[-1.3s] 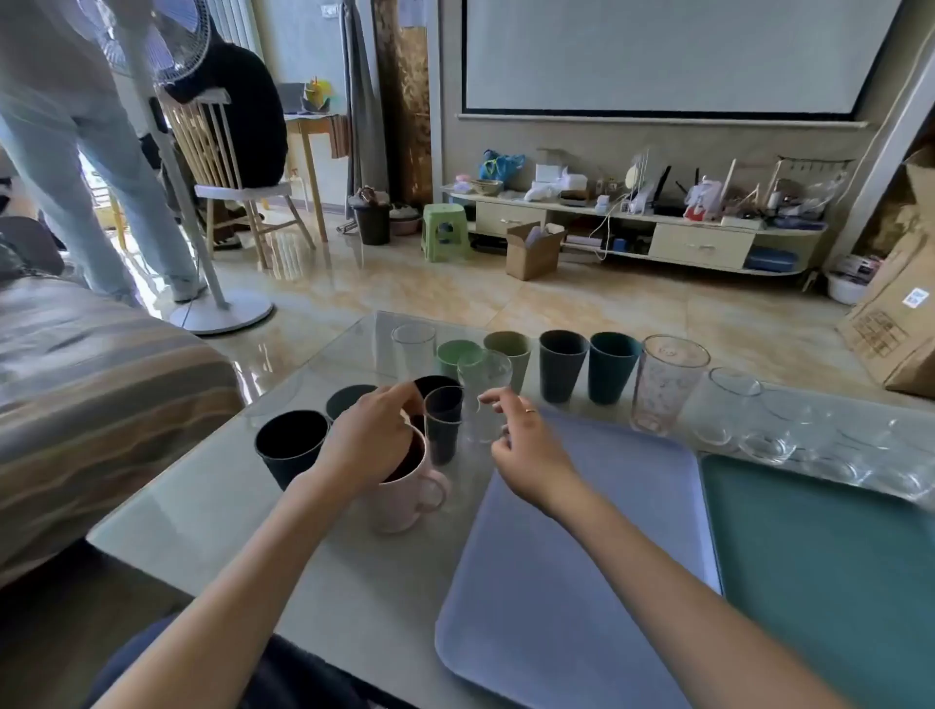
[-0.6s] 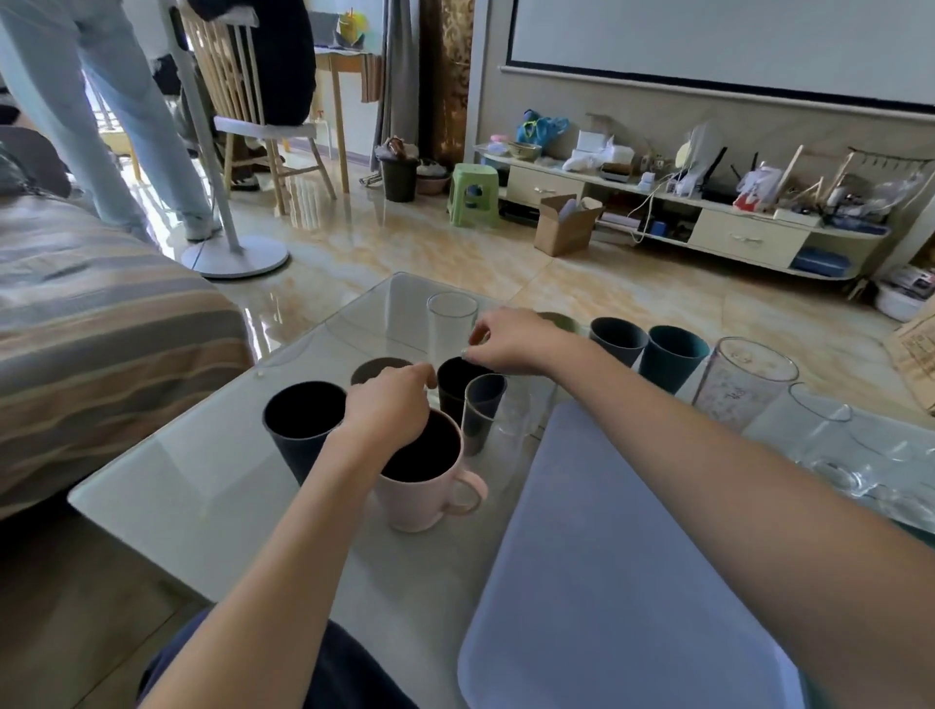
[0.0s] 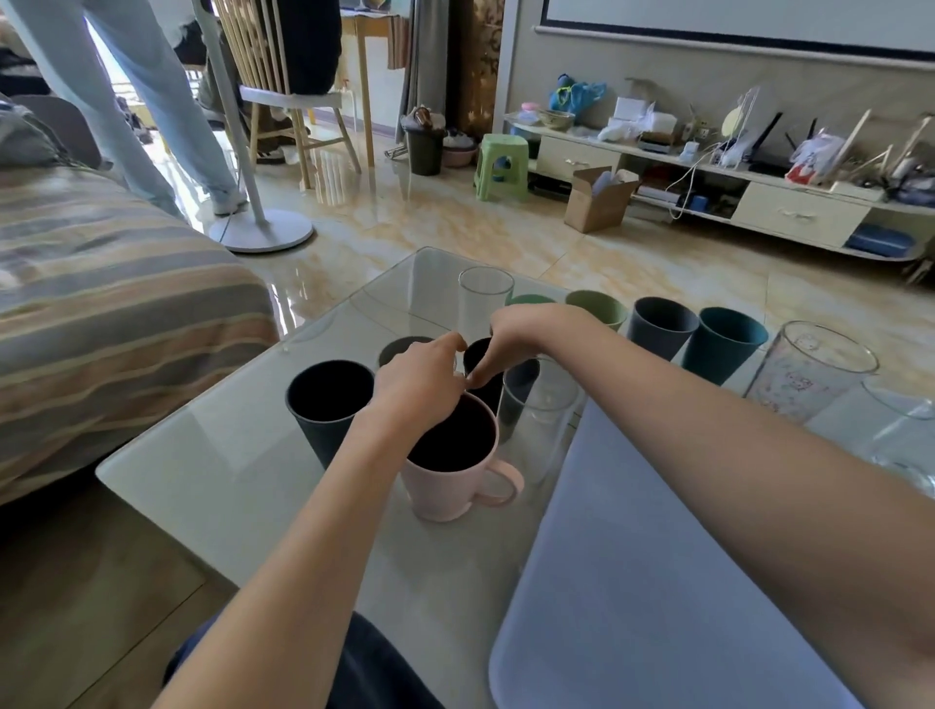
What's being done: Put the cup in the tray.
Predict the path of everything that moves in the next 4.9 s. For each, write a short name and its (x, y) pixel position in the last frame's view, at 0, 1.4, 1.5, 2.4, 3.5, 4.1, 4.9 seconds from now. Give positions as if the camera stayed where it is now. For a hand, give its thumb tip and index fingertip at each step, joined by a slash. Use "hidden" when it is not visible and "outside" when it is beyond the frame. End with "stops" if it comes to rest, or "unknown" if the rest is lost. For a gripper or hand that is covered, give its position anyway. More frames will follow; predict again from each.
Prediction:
black plastic cup: (497, 383) (627, 398) (632, 400) (648, 379) stops
light gray-blue plastic cup: (408, 365) (569, 303) (578, 309) (639, 455) (638, 443) stops
dark blue plastic cup: (332, 408) (332, 408) (332, 408) (332, 408) (342, 403) (530, 303) (609, 521)
left hand: (458, 365)/(461, 334) (550, 285)/(572, 244) (561, 291)/(582, 252) (600, 428)/(617, 414) (374, 410)/(359, 416) (541, 343)/(540, 334) (597, 556)/(614, 545)
right hand: (465, 380)/(503, 358) (607, 380)/(655, 326) (611, 381)/(662, 322) (617, 484)/(656, 423) (499, 410)/(509, 359) (491, 383)/(552, 303) (582, 569)/(626, 508)

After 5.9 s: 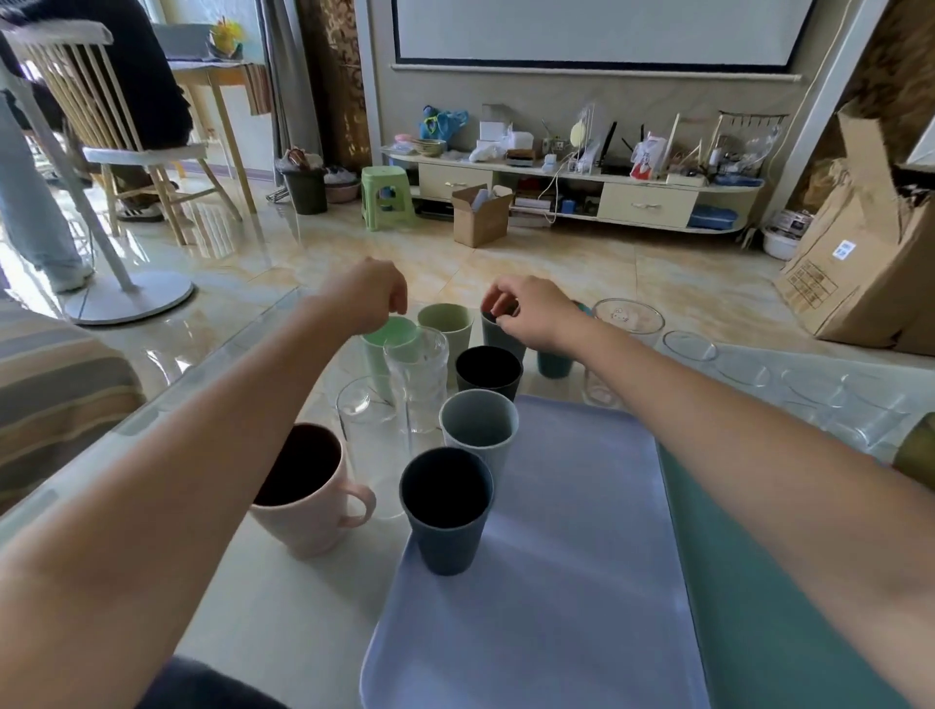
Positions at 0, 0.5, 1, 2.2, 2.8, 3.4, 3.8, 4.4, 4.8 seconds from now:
bright green plastic cup: (390, 351) (389, 346) (392, 264) (423, 603) (403, 607) stops
olive ribbed plastic cup: (446, 332) (443, 326) (448, 274) (592, 572) (570, 534) (575, 407) (566, 400) (579, 386) (579, 386)
dark gray plastic cup: (501, 333) (501, 333) (501, 333) (501, 333) (501, 333) (501, 333) (501, 333) (515, 333) (510, 275)
teal plastic cup: (558, 351) (558, 351) (558, 351) (558, 351) (558, 351) (558, 351) (558, 351) (555, 330) (551, 275)
left hand: (373, 299)/(402, 304) (391, 316)/(387, 313) (365, 249)/(366, 225) (379, 563)/(379, 574) (395, 442)/(381, 467) (547, 375)/(577, 380) (531, 381)/(551, 386) (520, 334)/(518, 328) (497, 267)/(501, 265)
right hand: (506, 314)/(482, 310) (465, 334)/(450, 332) (484, 271)/(467, 274) (648, 541)/(620, 535) (611, 501)/(586, 503) (601, 394)/(585, 402) (574, 390)/(570, 389) (561, 319)/(573, 321) (577, 275)/(569, 281)

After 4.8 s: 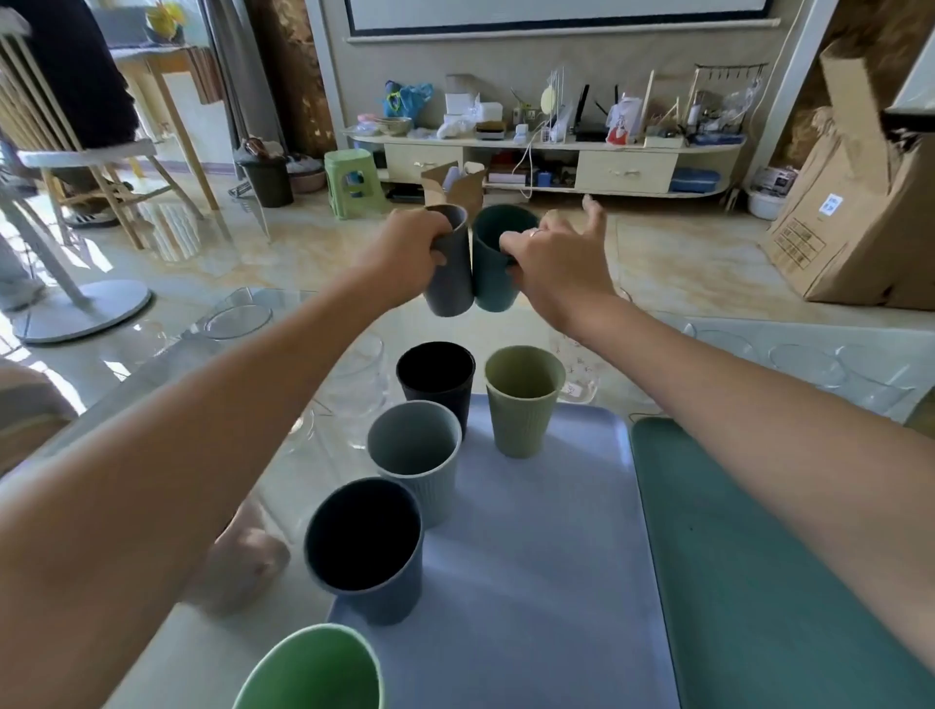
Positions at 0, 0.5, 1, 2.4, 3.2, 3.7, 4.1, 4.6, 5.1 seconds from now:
dark blue plastic cup: (368, 550) (368, 550) (368, 550) (368, 550) (379, 571) (393, 577) (393, 573) (390, 574) (384, 562)
dark gray plastic cup: (449, 263) (534, 428) (519, 488) (515, 451) stops
teal plastic cup: (501, 259) (630, 387) (603, 551) (527, 544) (505, 580) (504, 575) (503, 580) (500, 586) (491, 595)
left hand: (433, 254)/(439, 251) (530, 403)/(557, 381) (517, 491)/(516, 478) (422, 463)/(437, 466) (395, 521)/(430, 512) (416, 526)/(441, 522) (425, 513)/(449, 511) (428, 495)/(448, 497) (229, 366)/(229, 373)
right hand: (526, 257)/(518, 264) (691, 452)/(670, 421) (646, 590)/(627, 569) (566, 606)/(541, 587) (524, 621)/(504, 596) (535, 611)/(505, 597) (532, 613)/(502, 598) (525, 618)/(497, 599) (505, 632)/(476, 591)

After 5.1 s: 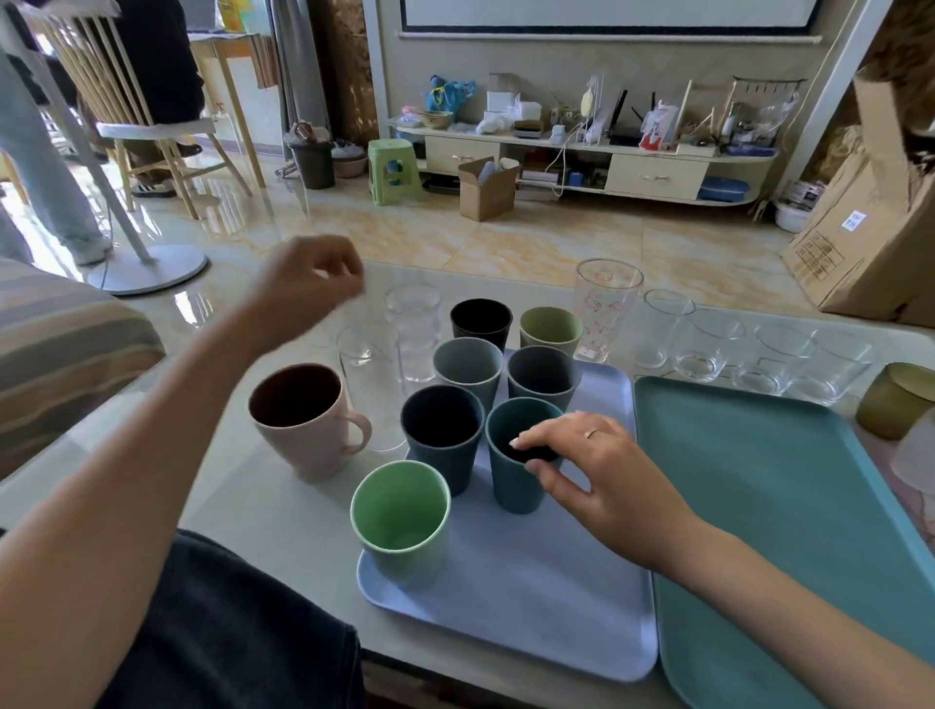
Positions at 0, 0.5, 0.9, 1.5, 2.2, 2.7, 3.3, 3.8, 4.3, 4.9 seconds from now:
pink mug: (302, 420) (300, 422) (263, 292) (572, 496) (522, 556) (508, 550) (510, 537) stops
straight clear glass: (374, 387) (374, 387) (374, 387) (374, 387) (374, 387) (374, 387) (374, 387) (365, 387) (488, 219) (620, 338)
left hand: (354, 283)/(361, 285) (280, 407)/(285, 404) (199, 288)/(236, 279) (520, 393)/(508, 426) (398, 456)/(390, 460) (402, 461)/(384, 464) (360, 307)/(342, 311) (341, 317)/(347, 330) (360, 270)/(366, 292) (453, 367)/(453, 359)
right hand: (534, 461)/(513, 445) (524, 482)/(505, 468) (507, 419)/(488, 394) (621, 458)/(638, 518) (563, 524)/(573, 573) (557, 513)/(572, 572) (472, 318)/(479, 314) (340, 381)/(359, 319) (493, 185)/(535, 130) (598, 323)/(637, 279)

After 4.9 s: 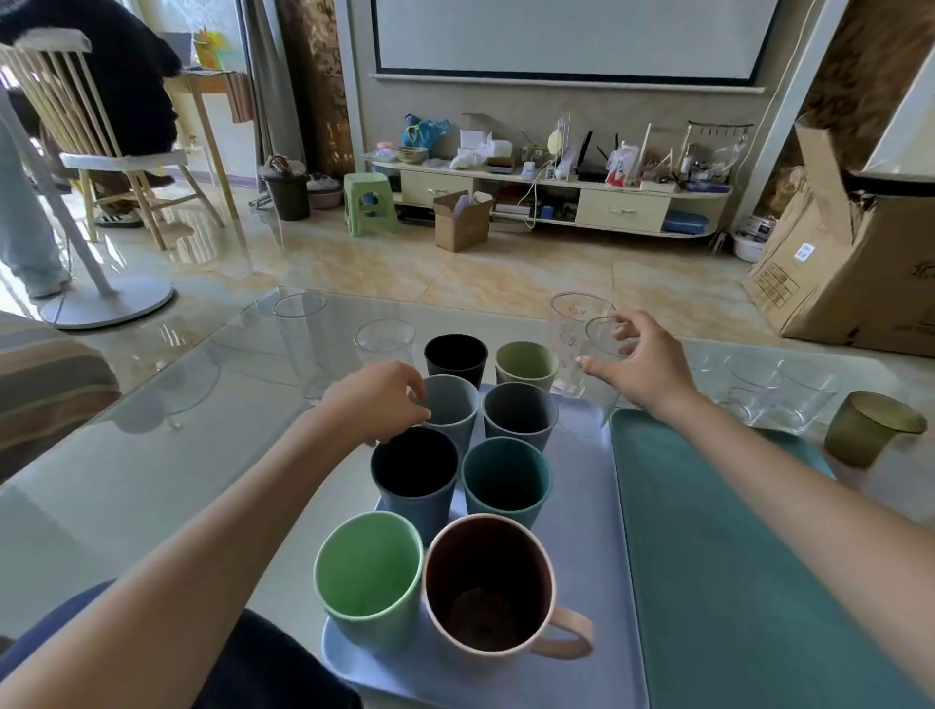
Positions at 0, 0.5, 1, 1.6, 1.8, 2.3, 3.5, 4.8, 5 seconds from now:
pink floral patterned glass: (576, 339) (576, 339) (574, 340) (579, 297) (586, 256) (670, 284) (597, 434) (599, 424) (599, 424)
left hand: (427, 407)/(428, 398) (426, 403)/(421, 406) (430, 402)/(421, 404) (432, 401)/(423, 406) (430, 399)/(420, 404) (475, 376)/(461, 320) (546, 422)/(561, 411) (317, 330)/(290, 285) (337, 336)/(279, 270)
right hand: (573, 359)/(609, 314) (561, 361)/(600, 314) (539, 313)/(582, 267) (551, 275)/(593, 220) (561, 250)/(605, 172) (658, 275)/(736, 148) (576, 426)/(614, 338) (375, 366)/(380, 287) (354, 379)/(368, 306)

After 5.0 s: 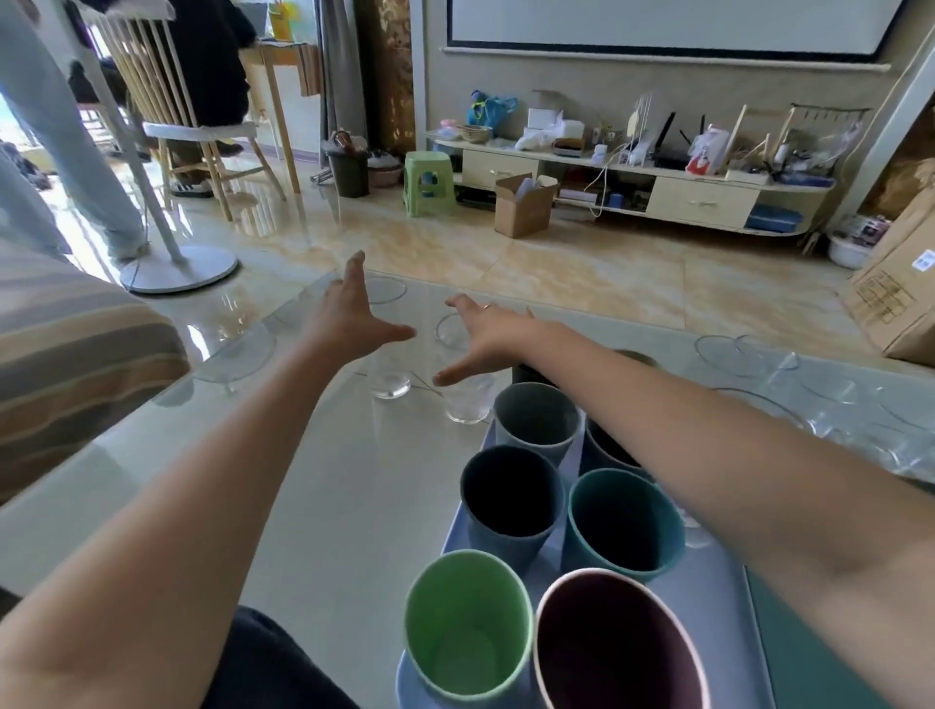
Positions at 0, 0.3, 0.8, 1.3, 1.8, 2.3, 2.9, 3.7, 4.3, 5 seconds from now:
pink mug: (619, 649) (619, 649) (619, 649) (619, 649) (619, 649) (619, 649) (619, 649) (619, 649) (606, 697) outside
faceted clear glass: (466, 370) (466, 370) (536, 272) outside (908, 622) (812, 619) (882, 682) stops
tall clear glass: (384, 339) (385, 337) (407, 261) (752, 248) (871, 418) (812, 426) (863, 468) outside outside (752, 705)
left hand: (416, 329)/(359, 251) (421, 314)/(362, 277) (449, 223)/(381, 184) (875, 172)/(734, 84) outside/(874, 260) outside/(807, 281) outside/(862, 311) outside/(829, 644) outside outside
right hand: (433, 379)/(450, 296) (438, 379)/(453, 308) (495, 283)/(555, 184) outside (782, 604)/(865, 450) (711, 609)/(766, 462) (754, 665)/(805, 444) outside outside/(869, 680) outside/(755, 661)

